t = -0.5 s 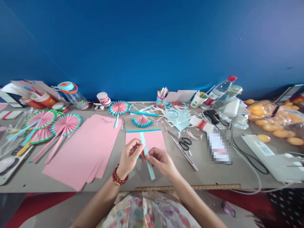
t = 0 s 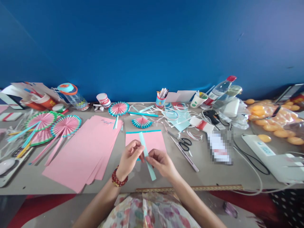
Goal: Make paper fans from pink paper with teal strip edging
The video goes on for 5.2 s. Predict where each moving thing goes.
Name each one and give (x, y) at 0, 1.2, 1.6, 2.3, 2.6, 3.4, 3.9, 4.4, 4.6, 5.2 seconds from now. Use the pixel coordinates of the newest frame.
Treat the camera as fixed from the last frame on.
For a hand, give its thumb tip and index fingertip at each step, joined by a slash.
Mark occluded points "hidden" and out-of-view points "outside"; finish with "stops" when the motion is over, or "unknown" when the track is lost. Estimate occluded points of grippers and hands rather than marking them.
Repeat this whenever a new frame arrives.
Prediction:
light teal paper strip: (147, 156) (145, 149) (142, 148) (138, 145) stops
black-handled scissors: (181, 142) (181, 142) (181, 142) (181, 142) (181, 142) (181, 142) (181, 142) (181, 142) (183, 143) (193, 142)
right hand: (146, 157)/(150, 161) (187, 148)/(186, 150) (177, 146)/(175, 147) (163, 147)/(160, 140) (178, 129)/(179, 121) (173, 128)/(177, 120) (174, 143)/(178, 132) (188, 143)/(187, 139) (186, 146)/(185, 142) (194, 145)/(193, 145)

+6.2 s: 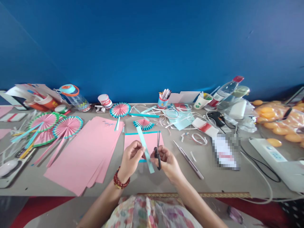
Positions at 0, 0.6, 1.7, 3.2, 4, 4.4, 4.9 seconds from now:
light teal paper strip: (145, 149) (147, 148) (149, 145) (151, 154) (150, 152) stops
black-handled scissors: (158, 153) (157, 151) (161, 150) (163, 185) (162, 183) stops
left hand: (146, 147)/(142, 152) (147, 151)/(147, 155) (153, 164)/(150, 168) (154, 162)/(152, 167) stops
right hand: (150, 161)/(156, 154) (150, 159)/(155, 153) (152, 157)/(158, 152) (161, 189)/(166, 194) (158, 192)/(166, 195) stops

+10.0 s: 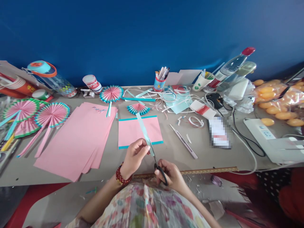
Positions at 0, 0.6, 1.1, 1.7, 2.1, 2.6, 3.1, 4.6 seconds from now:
light teal paper strip: (145, 133) (145, 134) (145, 135) (144, 136) (146, 138) (147, 139) (148, 139) (149, 144)
left hand: (150, 145)/(147, 152) (150, 145)/(148, 151) (147, 142)/(147, 148) (145, 139)/(143, 147) (147, 142)/(144, 150) (149, 144)/(145, 151) (149, 143)/(145, 151) (149, 144)/(147, 149)

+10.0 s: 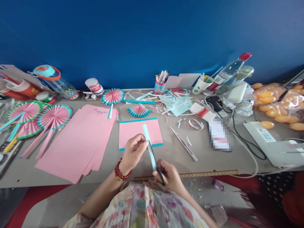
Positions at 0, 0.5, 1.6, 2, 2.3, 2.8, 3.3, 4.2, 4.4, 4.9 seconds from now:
light teal paper strip: (150, 147) (148, 148) (152, 150) (152, 151) (153, 151) (152, 151) (152, 151) (153, 156) stops
left hand: (148, 141)/(145, 147) (146, 136)/(143, 144) (150, 146)/(148, 151) stops

